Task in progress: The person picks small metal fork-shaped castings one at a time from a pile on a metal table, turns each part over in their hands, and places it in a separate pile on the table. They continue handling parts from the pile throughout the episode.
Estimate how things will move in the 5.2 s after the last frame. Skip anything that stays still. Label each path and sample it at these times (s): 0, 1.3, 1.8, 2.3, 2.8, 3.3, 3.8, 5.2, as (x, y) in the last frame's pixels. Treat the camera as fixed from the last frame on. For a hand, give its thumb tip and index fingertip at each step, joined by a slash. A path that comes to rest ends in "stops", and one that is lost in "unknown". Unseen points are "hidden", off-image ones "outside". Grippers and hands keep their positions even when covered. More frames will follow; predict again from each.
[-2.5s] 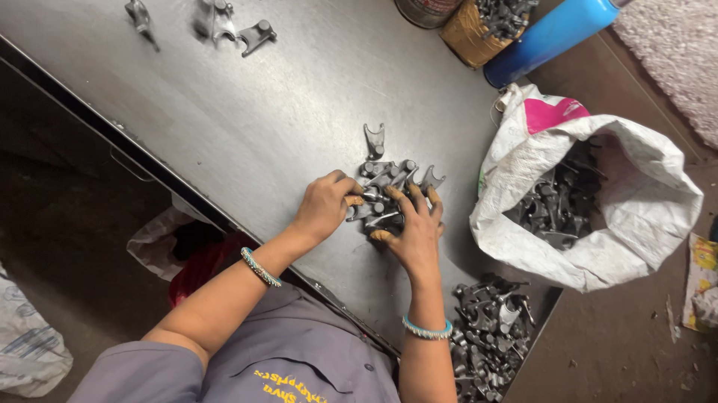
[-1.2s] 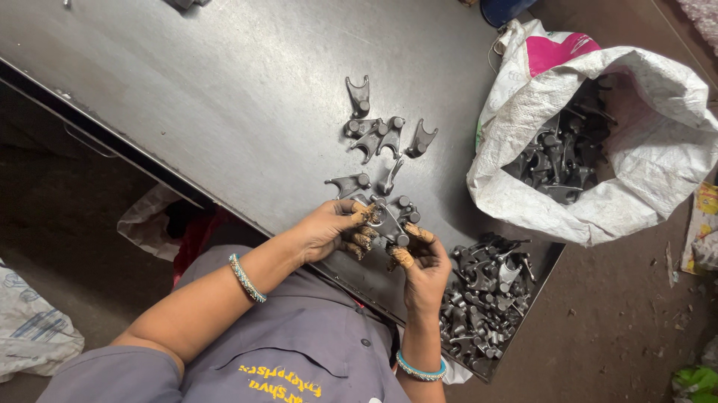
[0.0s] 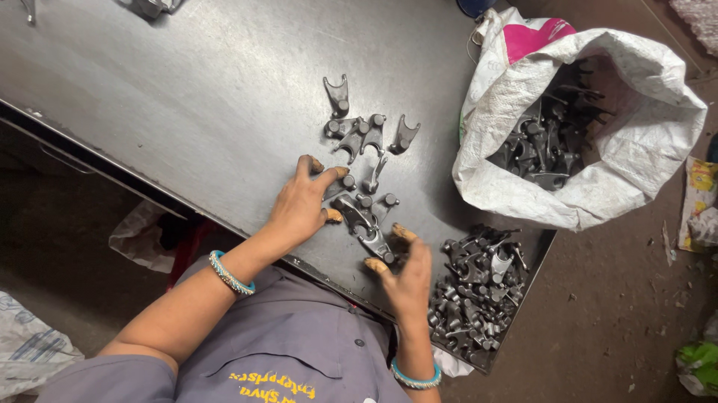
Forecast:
grey metal fork casting: (376, 242) (217, 214) hidden hidden hidden hidden hidden hidden
grey metal fork casting: (383, 207) (389, 212) (390, 224) (397, 244) (385, 247) (370, 244) hidden hidden
grey metal fork casting: (374, 177) (374, 177) (374, 177) (374, 177) (374, 177) (374, 177) (387, 183) (420, 237)
left hand: (338, 218)/(343, 171) (221, 212)/(214, 209) (139, 257)/(114, 247) (91, 146)/(65, 130) (367, 225)/(373, 224) (361, 232)/(360, 233) (341, 239)/(334, 175) (337, 235)/(338, 186)
right hand: (369, 260)/(400, 232) (398, 231)/(400, 199) (389, 235)/(410, 209) (403, 260)/(432, 242) (403, 260)/(411, 242) (390, 257)/(385, 253) (388, 215)/(373, 184) (449, 231)/(436, 226)

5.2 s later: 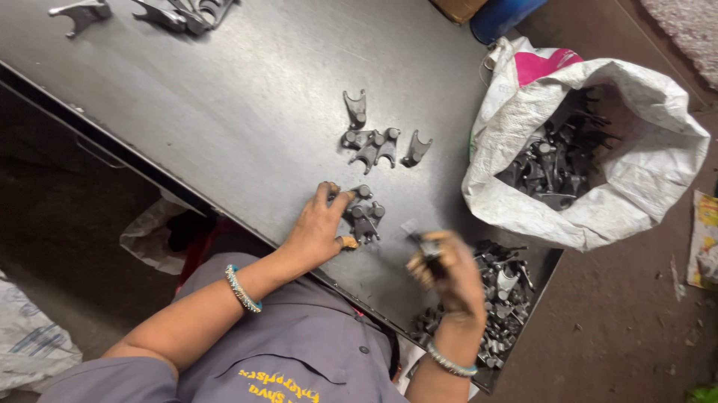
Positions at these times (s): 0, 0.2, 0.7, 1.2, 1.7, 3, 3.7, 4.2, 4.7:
grey metal fork casting: (425, 246) (563, 153) hidden hidden hidden hidden hidden hidden hidden
grey metal fork casting: hidden hidden (390, 238) (417, 243) (436, 245) hidden hidden hidden hidden
grey metal fork casting: (362, 225) (362, 225) (362, 225) (362, 225) (362, 225) (394, 241) hidden hidden hidden
grey metal fork casting: (357, 196) (358, 195) (357, 192) (356, 193) (354, 190) (378, 202) (383, 204) (415, 221) (429, 259)
left hand: (345, 240)/(350, 193) (345, 239)/(350, 192) (339, 236)/(349, 196) (344, 238)/(351, 197) (340, 235)/(349, 194) (374, 236)/(376, 231) (350, 226)/(350, 215) (354, 232)/(354, 214) (346, 239)/(350, 220)
right hand: (454, 242)/(441, 236) (424, 228)/(440, 204) (390, 257)/(409, 233) (436, 264)/(426, 250) (457, 258)/(453, 236) (406, 249)/(407, 233) (395, 213)/(420, 185) (426, 220)/(429, 203) (449, 264)/(445, 248)

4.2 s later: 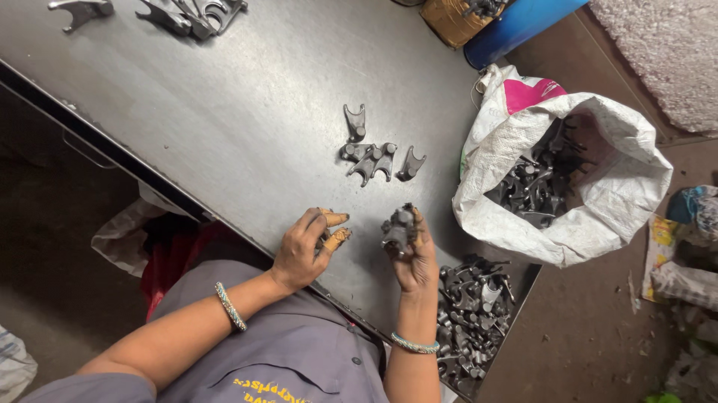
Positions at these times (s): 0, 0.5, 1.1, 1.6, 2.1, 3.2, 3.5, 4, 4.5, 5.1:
grey metal fork casting: (399, 229) (411, 267) outside hidden hidden hidden hidden hidden hidden hidden
grey metal fork casting: (384, 161) (384, 161) (384, 161) hidden hidden hidden hidden (412, 185) (392, 261) (391, 257)
grey metal fork casting: (365, 166) (365, 166) (365, 166) (365, 166) (365, 166) (365, 166) (365, 166) (365, 166) (370, 261) (361, 264)
grey metal fork casting: (82, 11) (82, 11) (82, 11) (82, 11) (82, 11) (231, 102) (304, 177) (297, 193) (297, 193) hidden
bunch of grey metal fork castings: (196, 17) (196, 17) (196, 17) (196, 17) (196, 17) (260, 48) (346, 127) (382, 157) stops
grey metal fork casting: hidden hidden hidden hidden outside outside outside (345, 36) (296, 127) (293, 123)
left hand: (340, 236)/(341, 219) (331, 243)/(337, 224) (324, 245)/(329, 234) (336, 251)/(341, 236) (288, 158)/(268, 115) (252, 100)/(251, 24) (325, 158)/(324, 108) (368, 51)/(362, 18) (313, 161)/(306, 123) (307, 191)/(301, 142)
right hand: (410, 229)/(413, 212) (431, 273)/(427, 257) outside outside (417, 123)/(424, 109) (274, 99)/(269, 32) (361, 174)/(368, 128) (410, 201)/(423, 186) (385, 271)/(408, 255) (392, 269)/(419, 258)

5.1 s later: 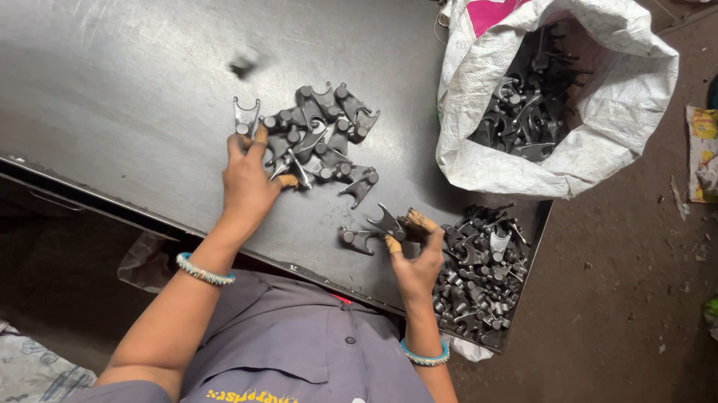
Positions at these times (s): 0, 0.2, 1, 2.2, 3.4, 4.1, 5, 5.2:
grey metal fork casting: (389, 224) (386, 227) (372, 223) hidden hidden hidden hidden hidden
grey metal fork casting: (359, 240) (359, 240) hidden (369, 230) (361, 220) hidden hidden hidden
grey metal fork casting: (246, 116) (246, 116) (246, 116) (246, 116) (246, 116) (253, 124) (303, 188) (307, 189)
grey metal fork casting: (360, 187) (360, 187) (360, 187) (360, 187) (360, 187) (362, 204) (380, 222) (381, 219)
left hand: (284, 179)/(262, 131) (297, 165)/(273, 118) (346, 215)/(352, 213) (341, 210)/(352, 208) (338, 205)/(340, 207) (294, 173)/(263, 110) (308, 223)/(293, 163) (317, 226)/(298, 164)
right hand: (391, 237)/(416, 220) (389, 241)/(419, 223) (394, 230)/(384, 220) (393, 234)/(402, 213) (385, 223)/(380, 222) (359, 216)/(372, 195) (405, 226)/(389, 221) (410, 222)/(393, 219)

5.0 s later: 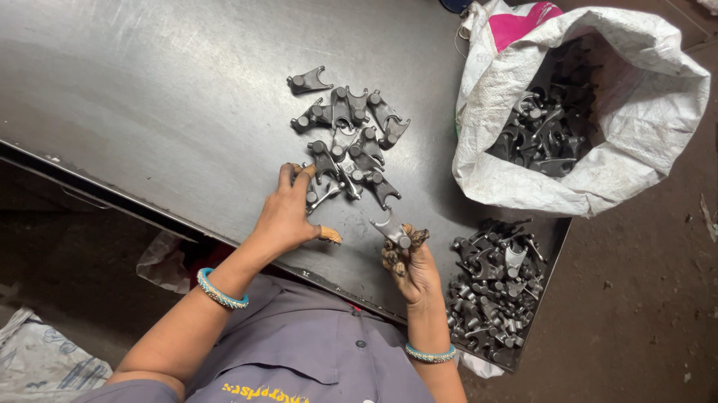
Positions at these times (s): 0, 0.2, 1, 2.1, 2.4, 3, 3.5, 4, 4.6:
grey metal fork casting: (309, 81) (309, 81) (309, 81) (318, 100) (297, 117) stops
grey metal fork casting: hidden hidden (388, 171) (418, 198) (387, 224) (374, 230) (534, 108) hidden hidden
grey metal fork casting: hidden hidden hidden hidden hidden hidden (366, 206) (406, 224) (395, 237)
grey metal fork casting: hidden hidden hidden hidden hidden (165, 126) (166, 124) (232, 157) (322, 199)
left hand: (321, 228)/(310, 169) (330, 232)/(315, 171) (372, 212)/(353, 168) (334, 92)/(336, 78) (319, 153)/(313, 130) (349, 223)/(355, 222) (202, 129)/(153, 96) (256, 171)/(232, 141) (316, 208)/(311, 186)
right hand: (417, 236)/(402, 230) (422, 232)/(406, 229) (385, 185)/(392, 152) (407, 210)/(424, 189) (401, 233)/(418, 206) (393, 234)/(383, 233) (396, 217)/(411, 189) (401, 236)/(420, 217) (405, 235)/(406, 220)

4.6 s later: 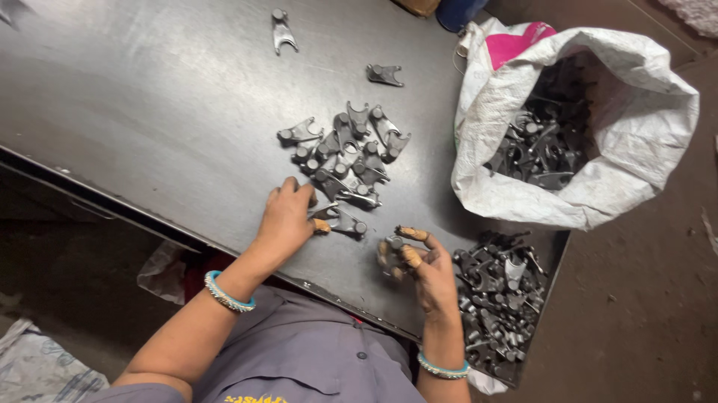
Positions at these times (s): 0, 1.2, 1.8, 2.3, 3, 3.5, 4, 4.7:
grey metal fork casting: (322, 213) (322, 211) (323, 213) (322, 211) (320, 207) (346, 214) (344, 215) hidden
grey metal fork casting: (361, 199) (391, 222) (407, 236) (395, 243) hidden hidden hidden hidden
grey metal fork casting: (349, 226) (349, 226) (349, 226) (349, 226) (360, 225) (400, 244) (410, 232) hidden
left hand: (316, 221)/(311, 200) (328, 228)/(309, 199) (326, 227)/(310, 200) (322, 223)/(309, 200) (317, 216)/(310, 199) (349, 229)/(336, 212) (359, 230)/(345, 211) (204, 16)/outside
right hand: (405, 248)/(405, 233) (383, 233)/(407, 218) (417, 246)/(427, 237) (421, 247)/(411, 242) (359, 239)/(378, 223) (409, 254)/(401, 237) (437, 236)/(428, 218) (354, 232)/(351, 174)

